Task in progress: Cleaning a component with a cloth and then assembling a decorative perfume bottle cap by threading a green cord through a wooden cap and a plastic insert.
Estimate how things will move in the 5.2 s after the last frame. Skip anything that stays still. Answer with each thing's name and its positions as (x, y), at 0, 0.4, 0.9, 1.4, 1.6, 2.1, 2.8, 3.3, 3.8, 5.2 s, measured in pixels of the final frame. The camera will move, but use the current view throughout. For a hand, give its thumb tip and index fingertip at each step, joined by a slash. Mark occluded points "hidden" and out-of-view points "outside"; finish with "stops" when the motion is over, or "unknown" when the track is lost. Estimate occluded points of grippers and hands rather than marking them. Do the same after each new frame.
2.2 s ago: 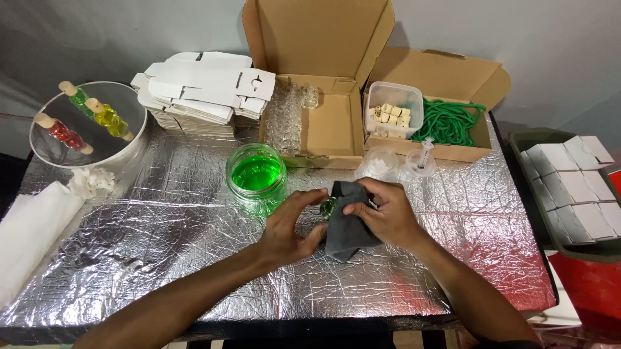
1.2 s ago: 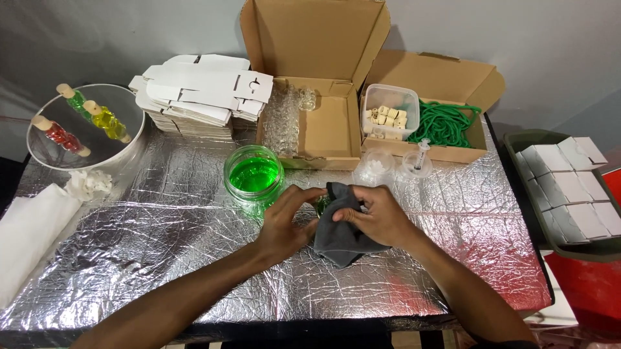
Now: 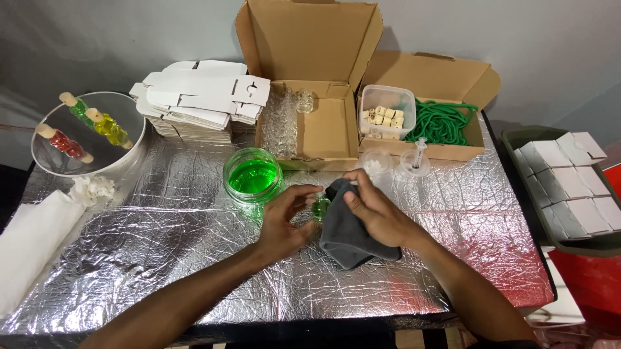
dark gray cloth: (347, 231) (356, 248) (347, 252) (348, 250) (356, 230) (361, 221) (358, 227) (354, 235) (349, 243) (352, 254)
small glass bottle of green liquid: (321, 207) (322, 212) (321, 210) (323, 211) (322, 211) (323, 210) (331, 217) (330, 218) (329, 219) (328, 214)
left hand: (324, 220)/(318, 192) (324, 221)/(324, 196) (326, 221)/(324, 199) (322, 220)/(323, 203) (321, 218)/(321, 198) (331, 222)/(326, 193) (339, 234)/(337, 199) (338, 235)/(335, 201) (339, 235)/(334, 199) (329, 225)/(331, 203)
right hand: (344, 197)/(334, 191) (332, 219)/(337, 208) (323, 234)/(331, 224) (326, 226)/(332, 218) (339, 200)/(347, 194) (343, 195)/(350, 183) (352, 209)/(351, 193) (348, 221)/(351, 209) (348, 227)/(349, 222) (337, 234)/(347, 216)

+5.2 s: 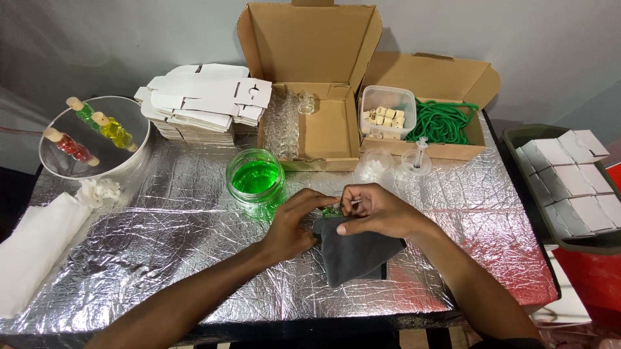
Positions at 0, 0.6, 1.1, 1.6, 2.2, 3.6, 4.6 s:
dark gray cloth: (355, 252) (355, 248) (379, 259) (381, 250) (378, 231) (392, 238) (392, 238)
left hand: (332, 224)/(334, 202) (329, 227)/(334, 204) (330, 228)/(339, 205) (334, 228)/(338, 203) (336, 233)/(341, 206) (339, 226)/(338, 194) (343, 240)/(349, 228)
right hand: (339, 232)/(349, 214) (342, 229)/(351, 218) (353, 238)/(357, 230) (363, 226)/(361, 221) (374, 201)/(370, 193) (342, 203)/(342, 200) (343, 203)/(341, 196)

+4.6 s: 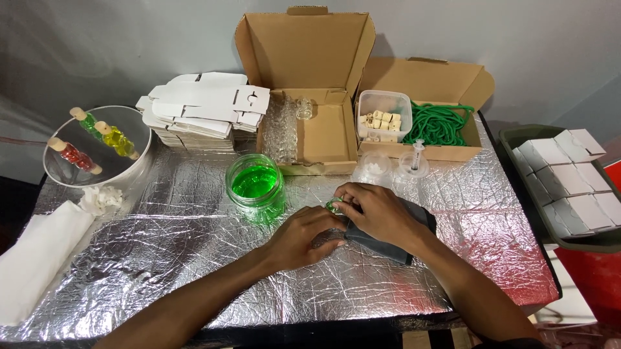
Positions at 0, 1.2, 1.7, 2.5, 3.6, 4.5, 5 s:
dark gray cloth: (390, 238) (412, 230) (436, 222) stops
right hand: (341, 206)/(338, 199) (374, 208)/(359, 201) (374, 206)/(359, 198) (360, 205)/(354, 198) (358, 200)/(352, 197) (352, 204)/(351, 198) (353, 201)/(349, 197)

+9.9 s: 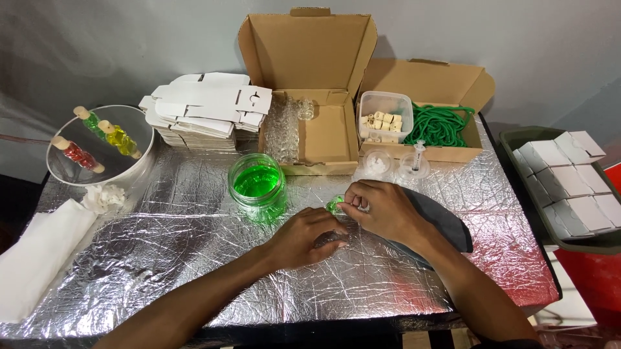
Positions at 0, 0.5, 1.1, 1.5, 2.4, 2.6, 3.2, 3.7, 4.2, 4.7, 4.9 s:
left hand: (341, 243)/(345, 235) (331, 220)/(339, 221) (323, 211)/(332, 203) (326, 218)/(332, 205) (328, 219)/(332, 204) (328, 220)/(333, 203) (327, 221)/(335, 198) (328, 221)/(336, 202) stops
right hand: (346, 208)/(351, 205) (349, 192)/(347, 193) (363, 191)/(349, 188) (343, 210)/(339, 198) (338, 211)/(330, 189) (345, 206)/(327, 191) (343, 208)/(336, 197) (342, 209)/(335, 195) (349, 192)/(346, 184) stops

